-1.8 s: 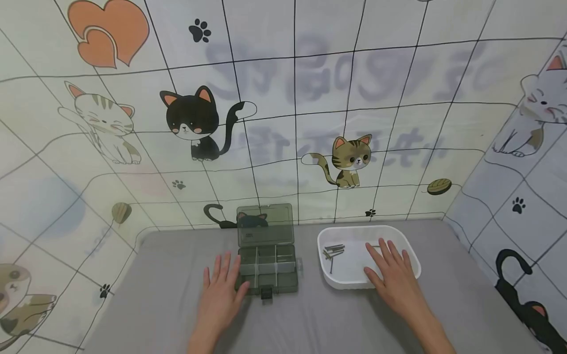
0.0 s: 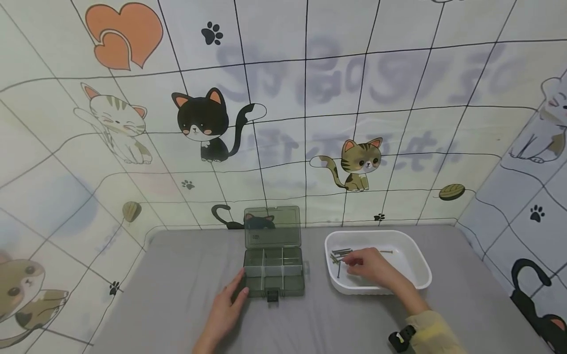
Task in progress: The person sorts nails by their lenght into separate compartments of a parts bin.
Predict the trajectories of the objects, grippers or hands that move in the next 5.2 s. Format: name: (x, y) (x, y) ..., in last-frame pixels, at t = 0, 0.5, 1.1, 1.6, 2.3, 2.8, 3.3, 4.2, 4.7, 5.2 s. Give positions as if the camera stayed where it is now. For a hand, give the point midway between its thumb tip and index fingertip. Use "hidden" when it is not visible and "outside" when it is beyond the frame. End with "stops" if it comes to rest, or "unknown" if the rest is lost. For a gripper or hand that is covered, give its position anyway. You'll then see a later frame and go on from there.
long silver nail: (339, 269) (339, 269) (339, 271) (343, 272) (344, 273) (344, 267) (347, 259) (338, 255) (320, 258) (296, 263)
right hand: (349, 268) (344, 268) (342, 271) (348, 275) (350, 276) (352, 271) (355, 262) (345, 259) (328, 261) (308, 268)

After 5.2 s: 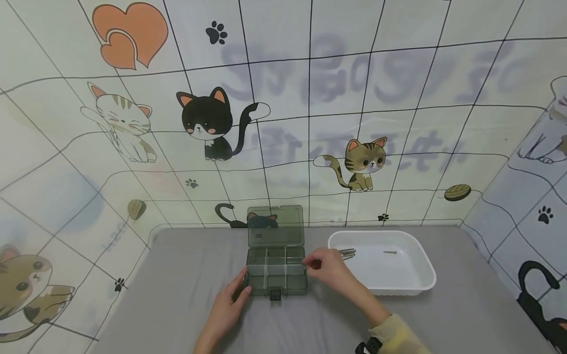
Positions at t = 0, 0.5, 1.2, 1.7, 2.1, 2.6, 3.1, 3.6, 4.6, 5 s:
long silver nail: (299, 263) (293, 267) (294, 280) stops
right hand: (311, 268) (302, 271) (302, 268) (323, 265) (340, 261) (352, 257) (351, 258) (353, 261) (348, 265) (348, 265)

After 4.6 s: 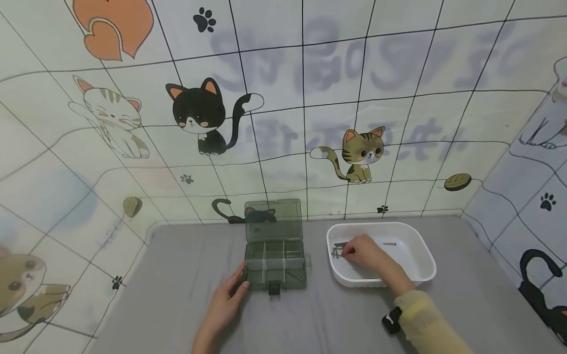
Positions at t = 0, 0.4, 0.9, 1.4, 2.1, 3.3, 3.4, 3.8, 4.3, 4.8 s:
long silver nail: (341, 253) (341, 253) (342, 252) (342, 248) (341, 242) (293, 260) (291, 260) (291, 278) stops
right hand: (347, 258) (347, 258) (350, 261) (353, 258) (352, 249) (303, 266) (301, 266) (303, 262) (326, 251) (360, 242)

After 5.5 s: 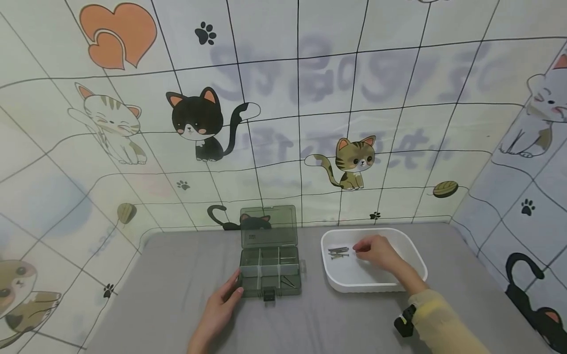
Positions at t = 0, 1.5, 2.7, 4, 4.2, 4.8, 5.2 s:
long silver nail: (339, 252) (338, 251) (345, 250) (301, 263) (295, 266) (291, 269) (287, 279)
right hand: (359, 254) (349, 258) (358, 254) (314, 267) (307, 269) (300, 272) (302, 267)

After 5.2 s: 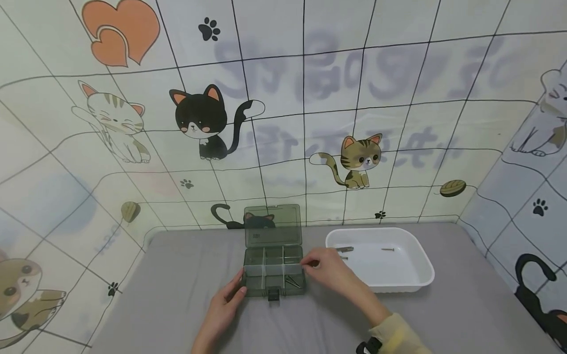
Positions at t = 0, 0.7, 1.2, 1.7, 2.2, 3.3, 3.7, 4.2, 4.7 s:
long silver nail: (345, 250) (345, 250) (345, 250) (345, 250) (342, 248) (348, 249) (342, 249) (319, 251) (298, 259)
right hand: (307, 267) (353, 243) (357, 246) (354, 249) (354, 252) (360, 253) (354, 252) (333, 255) (313, 263)

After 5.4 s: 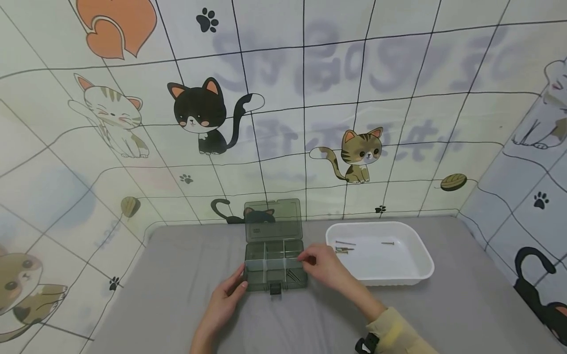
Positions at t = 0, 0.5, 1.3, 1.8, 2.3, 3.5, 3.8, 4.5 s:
long silver nail: (295, 260) (294, 275) stops
right hand: (305, 263) (309, 259) (352, 245) (358, 242) (358, 245) stops

